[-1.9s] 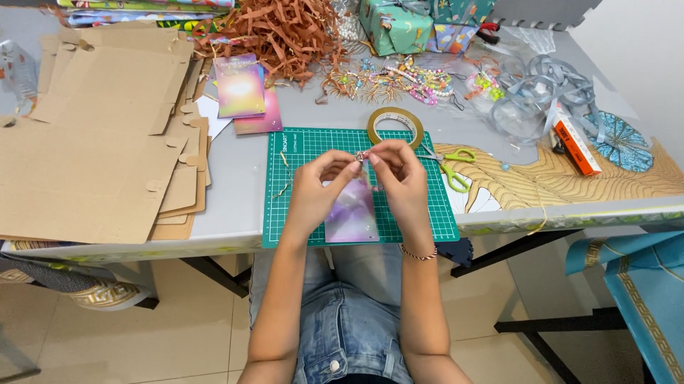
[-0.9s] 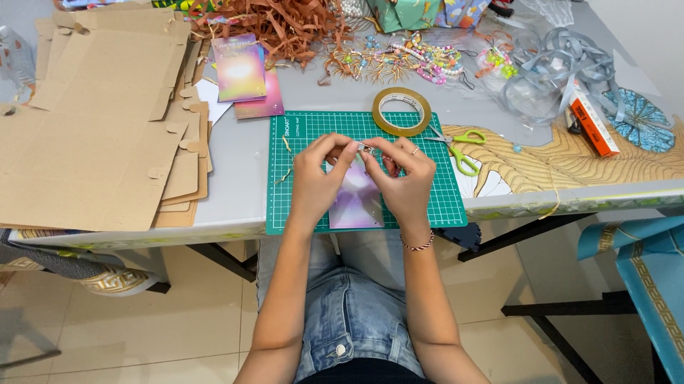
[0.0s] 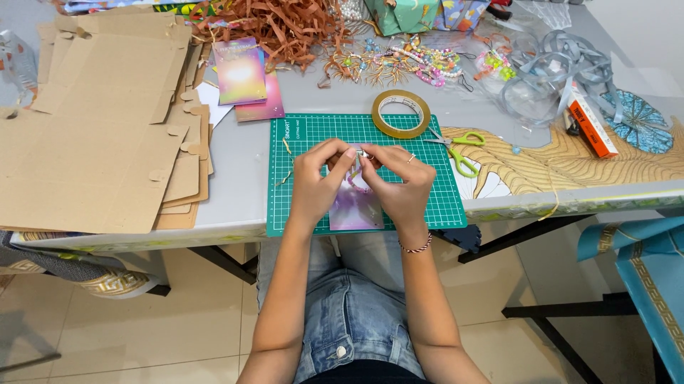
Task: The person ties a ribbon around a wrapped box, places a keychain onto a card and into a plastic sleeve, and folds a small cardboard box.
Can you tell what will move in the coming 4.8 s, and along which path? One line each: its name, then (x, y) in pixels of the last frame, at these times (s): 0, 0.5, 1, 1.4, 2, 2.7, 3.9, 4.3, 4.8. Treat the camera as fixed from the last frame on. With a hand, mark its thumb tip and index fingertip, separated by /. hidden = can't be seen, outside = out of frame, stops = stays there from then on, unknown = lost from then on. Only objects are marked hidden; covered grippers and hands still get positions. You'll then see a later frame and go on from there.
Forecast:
beaded keychain with metal clasp: (357, 171) (363, 178) (384, 179) (382, 181) (379, 183) (395, 190) (385, 208) (369, 225) (332, 231)
purple keychain backing card: (356, 197) (356, 197) (356, 197) (356, 197) (336, 185) (349, 206) (331, 249) (310, 247) (305, 211)
left hand: (355, 147)/(359, 164) (348, 164)/(318, 166) (355, 179)/(325, 149) (350, 178)/(314, 138) (346, 178)/(328, 131) (364, 185)/(372, 180) (361, 184)/(356, 215) (342, 188)/(325, 212) (324, 177)/(327, 198)
right hand: (361, 155)/(362, 143) (367, 159)/(366, 147) (389, 159)/(387, 155) (385, 161)/(382, 159) (386, 167)/(383, 166) (394, 171)/(397, 169) (388, 200)/(393, 202) (375, 211)/(376, 212) (387, 186)/(378, 163)

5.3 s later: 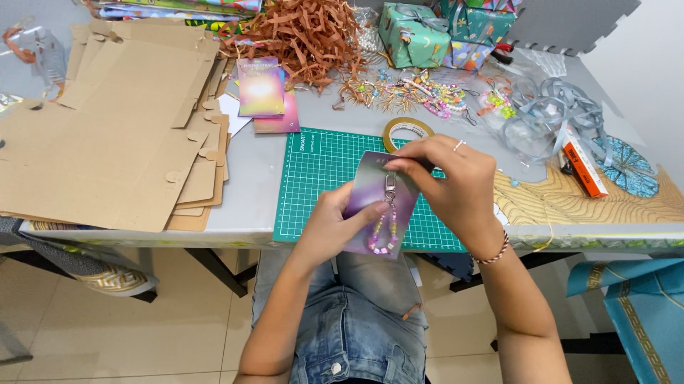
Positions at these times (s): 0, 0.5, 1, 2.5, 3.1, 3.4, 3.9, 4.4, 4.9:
beaded keychain with metal clasp: (385, 222) (377, 182) (368, 192) (369, 195) (360, 199) (358, 199) (352, 191) stops
purple keychain backing card: (381, 207) (377, 169) (373, 182) (360, 183) (356, 186) (354, 187) (346, 178) stops
clear plastic sleeve: hidden hidden hidden hidden (525, 133) (529, 119) (535, 52) (567, 16) (541, 64)
left hand: (386, 210)/(380, 198) (369, 196)/(369, 190) (180, 191)/(180, 188) (346, 176)/(336, 149) (343, 178)/(337, 153) (340, 177)/(334, 154) (330, 176)/(339, 161) (332, 179)/(345, 167) (334, 179)/(346, 169)
right hand: (390, 156)/(395, 157) (391, 120)/(397, 116) (375, 148)/(379, 140) (439, 124)/(436, 119) (513, 146)/(511, 142) (564, 85)/(553, 94) (580, 5)/(568, 16) (633, 18)/(618, 18) (574, 46)/(572, 53)

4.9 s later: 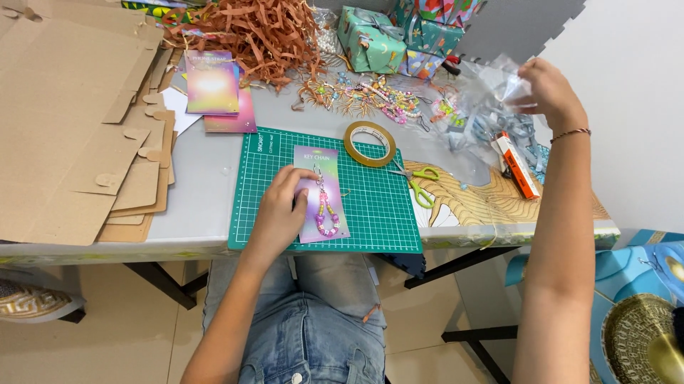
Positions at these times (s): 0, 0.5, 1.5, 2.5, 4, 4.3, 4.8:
beaded keychain with metal clasp: (325, 209) (324, 211) (340, 214) stops
clear plastic sleeve: (494, 85) (507, 66) (356, 220) (347, 210) (337, 229) (339, 227) (344, 218)
left hand: (304, 191)/(316, 180) (315, 190)/(311, 175) (341, 244)/(327, 239) (293, 218)/(272, 161) outside/(16, 307) outside/(22, 372) outside/(1, 338)
right hand: (521, 71)/(520, 78) (543, 45)/(542, 59) (402, 195)/(391, 203) (408, 197)/(402, 202) (372, 211)/(353, 211) (372, 205)/(355, 203) (364, 200)/(347, 193)

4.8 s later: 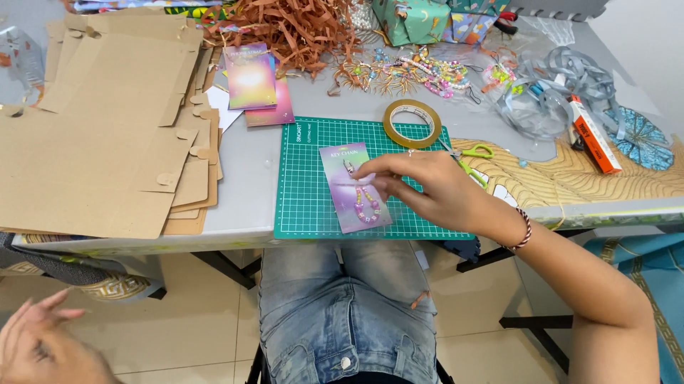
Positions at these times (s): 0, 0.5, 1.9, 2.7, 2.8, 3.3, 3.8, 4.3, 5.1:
beaded keychain with metal clasp: (363, 199) (363, 199) (390, 159) (387, 177) (386, 175) (376, 187) (358, 173) (353, 172) (341, 176)
purple keychain backing card: (355, 188) (355, 188) (365, 147) (364, 166) (363, 166) (350, 182) (335, 166) (341, 173) (336, 176)
clear plastic sleeve: (358, 203) (353, 185) (338, 218) (341, 228) (341, 228) (333, 240) (324, 264) (333, 260) (333, 238)
left hand: (28, 320)/(77, 312) (320, 195)/(333, 182) (328, 201)/(323, 182) (327, 206)/(325, 181) (328, 207)/(325, 181) (322, 204)/(323, 181) (313, 194)/(309, 171) (329, 197)/(328, 196) (317, 196)/(317, 202)
right hand: (378, 183)/(359, 176) (355, 126)/(346, 132) (416, 124)/(411, 102) (401, 134)/(391, 112) (399, 136)/(388, 114) (383, 146)/(372, 127) (372, 197)/(363, 181) (356, 174)/(351, 155) (350, 198)/(332, 181)

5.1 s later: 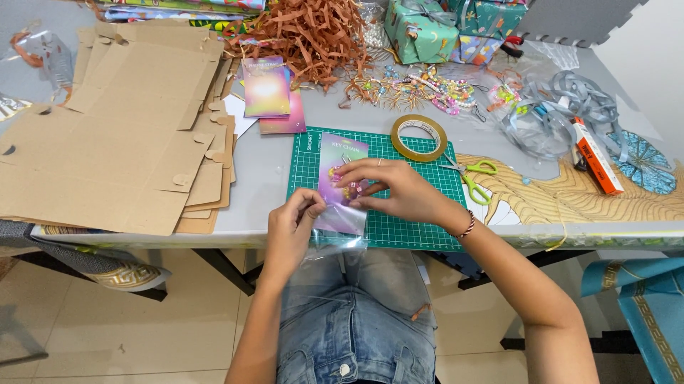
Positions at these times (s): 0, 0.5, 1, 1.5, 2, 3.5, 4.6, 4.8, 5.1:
beaded keychain with metal clasp: (346, 183) (334, 185) (336, 191) (329, 181) (329, 185) (326, 185) (350, 245) (354, 250) (363, 249)
purple keychain backing card: (342, 183) (339, 186) (341, 184) (331, 172) (332, 177) (325, 173) (354, 229) (356, 234) (359, 241)
clear plastic sleeve: (336, 243) (336, 245) (331, 245) (325, 244) (330, 244) (332, 241) (343, 253) (346, 254) (356, 246)
left hand: (322, 202)/(322, 208) (329, 206)/(328, 212) (325, 201)/(327, 207) (324, 201)/(326, 206) (319, 198)/(323, 204) (311, 198)/(300, 185) (345, 220)/(331, 187) (341, 218)/(330, 189) (351, 221)/(340, 192)
right hand: (355, 205)/(337, 188) (334, 198)/(337, 190) (341, 207)/(338, 204) (337, 195)/(338, 193) (331, 199)/(330, 198) (345, 211)/(337, 198) (379, 215)/(380, 207) (383, 221)/(376, 178) (382, 232)/(375, 206)

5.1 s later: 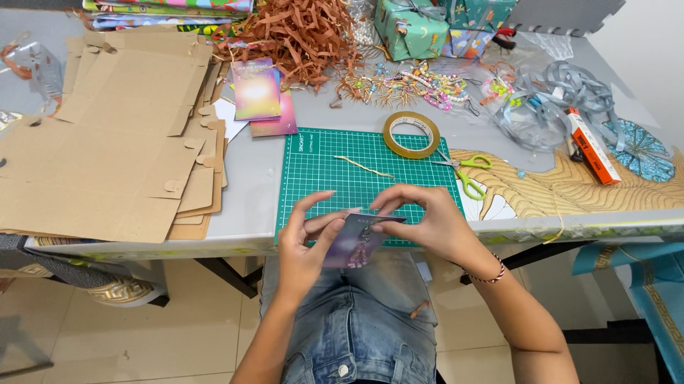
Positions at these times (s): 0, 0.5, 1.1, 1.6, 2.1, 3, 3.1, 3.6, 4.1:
beaded keychain with metal clasp: (360, 249) (370, 243) (376, 286) (378, 254) (373, 265) (496, 167) (496, 167) (496, 167) hidden
purple keychain backing card: (356, 240) (368, 239) (364, 270) (369, 246) (365, 255) (488, 162) stops
clear plastic sleeve: (353, 245) (365, 230) (364, 264) (369, 244) (365, 253) (490, 157) stops
flat brown cardboard box blank: (104, 139) (104, 139) (104, 139) (104, 139) (104, 139) (104, 139) (107, 140) (102, 146) (50, 92)
left hand: (344, 221)/(332, 192) (349, 231)/(337, 189) (355, 231)/(358, 235) (361, 228)/(366, 228) (355, 225)/(365, 205) (170, 238)/(159, 199) (167, 239)/(163, 200) (137, 228)/(151, 213) outside
right hand: (376, 230)/(368, 205) (385, 213)/(380, 193) (397, 225)/(394, 223) (414, 230)/(397, 231) (398, 220)/(392, 205) (508, 145)/(519, 127) (516, 136)/(523, 123) (512, 123)/(509, 112) (478, 135)/(473, 125)

